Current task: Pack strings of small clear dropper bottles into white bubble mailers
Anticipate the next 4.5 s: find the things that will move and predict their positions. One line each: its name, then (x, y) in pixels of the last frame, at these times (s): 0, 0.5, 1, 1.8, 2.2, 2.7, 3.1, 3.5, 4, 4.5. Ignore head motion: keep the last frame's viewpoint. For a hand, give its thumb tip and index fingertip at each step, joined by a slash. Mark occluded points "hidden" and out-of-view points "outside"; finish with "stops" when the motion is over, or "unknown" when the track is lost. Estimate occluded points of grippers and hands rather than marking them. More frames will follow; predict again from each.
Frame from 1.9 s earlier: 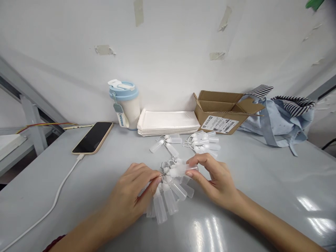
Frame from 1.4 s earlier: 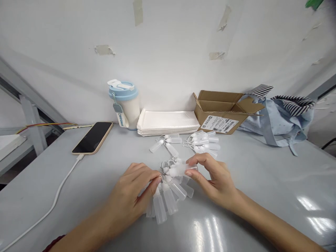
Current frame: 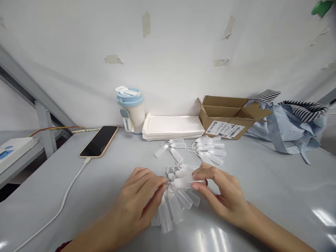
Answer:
small clear dropper bottle: (186, 183) (185, 184) (186, 181) (184, 187) (185, 183) (188, 191) (186, 191) (186, 189) (185, 192) (184, 192)
left hand: (160, 187)/(170, 187) (160, 189)/(170, 192) (159, 184)/(167, 186) (160, 194)/(169, 194) (159, 189)/(168, 185) (160, 201)/(170, 201) (161, 200)/(170, 196) (156, 198)/(168, 197) (159, 198)/(170, 200) (164, 197)/(171, 198)
right hand: (195, 182)/(196, 183) (195, 185)/(194, 183) (196, 181)/(194, 179) (196, 189)/(192, 186) (199, 185)/(195, 183) (198, 194)/(195, 193) (194, 198)/(190, 191) (195, 196)/(191, 190) (194, 196)/(191, 195) (192, 199)/(189, 194)

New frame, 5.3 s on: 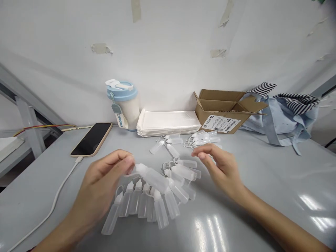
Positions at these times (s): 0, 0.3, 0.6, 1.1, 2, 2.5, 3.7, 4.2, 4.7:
small clear dropper bottle: (152, 178) (144, 201) (145, 205) (137, 202) (136, 208) stops
small clear dropper bottle: (172, 150) (172, 150) (172, 150) (173, 149) (184, 161) (183, 173) (182, 182) stops
left hand: (129, 157)/(128, 174) (147, 168)/(136, 183) (153, 172)/(141, 186) (149, 168)/(143, 179) (154, 174)/(158, 163) (153, 174)/(158, 178) (157, 173)/(158, 185) stops
right hand: (200, 152)/(194, 156) (191, 156)/(181, 150) (188, 155)/(177, 148) (182, 158)/(173, 154) (191, 167)/(186, 162) (192, 179)/(186, 173) (191, 192)/(183, 182) (192, 191)/(185, 182) (194, 191)/(187, 182)

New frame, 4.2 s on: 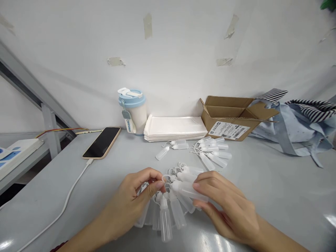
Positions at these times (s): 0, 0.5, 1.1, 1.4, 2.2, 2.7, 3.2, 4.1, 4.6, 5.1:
small clear dropper bottle: (189, 190) (190, 191) (190, 192) (189, 194) (191, 189) (190, 194) (186, 197) (154, 213) (152, 208) (152, 208)
left hand: (164, 179)/(165, 192) (164, 181)/(164, 194) (164, 180)/(165, 194) (164, 181)/(163, 196) (158, 176)/(165, 183) (162, 187)/(164, 198) (162, 187)/(170, 195) (159, 182)/(158, 191) (149, 157)/(152, 157) (159, 160)/(164, 165)
right hand: (199, 200)/(192, 190) (201, 200)/(195, 190) (202, 203)/(193, 194) (199, 202)/(192, 194) (200, 197)/(198, 190) (200, 202)/(197, 196) (195, 206)/(191, 201) (203, 157)/(198, 153) (205, 156)/(200, 156) (209, 152)/(203, 154)

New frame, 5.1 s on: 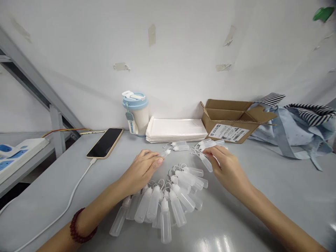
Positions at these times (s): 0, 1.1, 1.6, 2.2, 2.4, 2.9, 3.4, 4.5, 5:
small clear dropper bottle: (163, 155) (192, 197) (197, 193) (195, 198) (194, 199) (193, 201) (195, 202) (194, 203) (193, 205)
left hand: (160, 160)/(166, 166) (183, 197)/(175, 191) (167, 180)/(171, 182) (171, 183)/(169, 196) (172, 182)/(170, 197) (172, 181)/(171, 198) (174, 187)/(172, 203) (172, 194)/(171, 206) (174, 199)/(174, 203)
right hand: (209, 153)/(203, 155) (189, 204)/(180, 190) (191, 194)/(185, 197) (187, 198)/(186, 209) (186, 199)/(181, 209) (187, 201)/(182, 210) (187, 199)/(194, 217) (186, 206)/(183, 209) (184, 208)/(179, 206)

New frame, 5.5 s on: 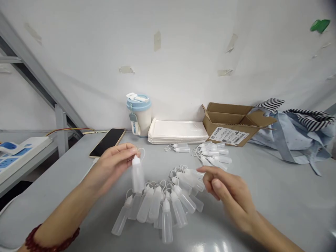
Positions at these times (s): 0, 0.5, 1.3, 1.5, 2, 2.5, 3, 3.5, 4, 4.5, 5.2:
small clear dropper bottle: (138, 175) (134, 199) (135, 204) stops
small clear dropper bottle: (207, 162) (208, 165) (207, 164) (208, 164) (204, 167) (195, 185) (192, 189) (192, 195) (192, 194) (192, 194) (191, 190)
left hand: (139, 148)/(135, 160) (148, 175)/(141, 183) (147, 184)/(140, 185) (147, 184)/(139, 186) (157, 165)/(155, 168) (165, 172)/(163, 187) (168, 180)/(168, 195) (170, 188)/(170, 203) (171, 188)/(172, 203) (172, 188)/(175, 203) (169, 186)/(172, 195)
right hand: (212, 179)/(197, 174) (207, 155)/(206, 158) (205, 165)/(205, 163) (204, 163)/(204, 161) (202, 169)/(197, 163) (197, 192)/(189, 183) (198, 194)/(189, 183) (196, 201)/(187, 190) (198, 200)/(187, 191) (196, 201)/(187, 187) (196, 197)/(187, 189)

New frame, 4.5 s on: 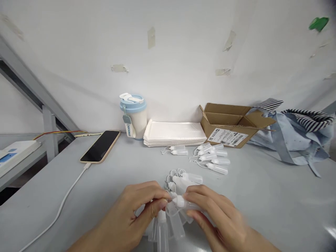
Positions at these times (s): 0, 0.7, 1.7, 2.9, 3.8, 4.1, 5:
small clear dropper bottle: (189, 204) (188, 200) (193, 202) (136, 174) (118, 221) (117, 222) hidden
small clear dropper bottle: (180, 152) (180, 152) (180, 152) (180, 152) (180, 152) (180, 152) (186, 176)
left hand: (167, 198)/(171, 214) (165, 196)/(168, 205) (171, 201)/(172, 212) (126, 154)/(117, 169) (133, 184)/(121, 201) (134, 176)/(122, 191) (150, 177)/(157, 165)
right hand: (194, 211)/(184, 197) (194, 207)/(184, 199) (201, 207)/(188, 201) (200, 173)/(193, 155) (194, 162)/(182, 157) (184, 156)/(175, 153) (189, 178)/(178, 170)

